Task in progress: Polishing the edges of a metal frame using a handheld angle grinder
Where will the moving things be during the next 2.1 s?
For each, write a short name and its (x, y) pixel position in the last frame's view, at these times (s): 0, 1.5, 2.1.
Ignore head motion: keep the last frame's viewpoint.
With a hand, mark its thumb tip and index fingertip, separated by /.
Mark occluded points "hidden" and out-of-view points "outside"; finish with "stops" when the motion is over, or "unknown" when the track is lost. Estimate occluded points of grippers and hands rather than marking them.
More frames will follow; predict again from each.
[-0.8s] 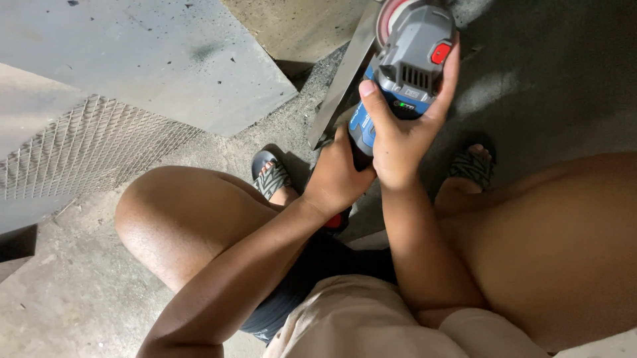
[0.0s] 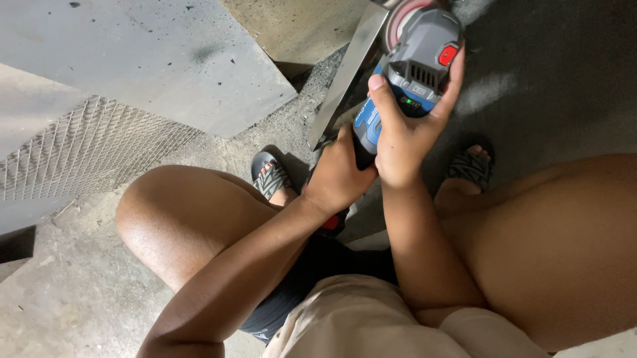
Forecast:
right hand: (377, 88)/(455, 47) (367, 88)/(445, 45) (357, 89)/(442, 40)

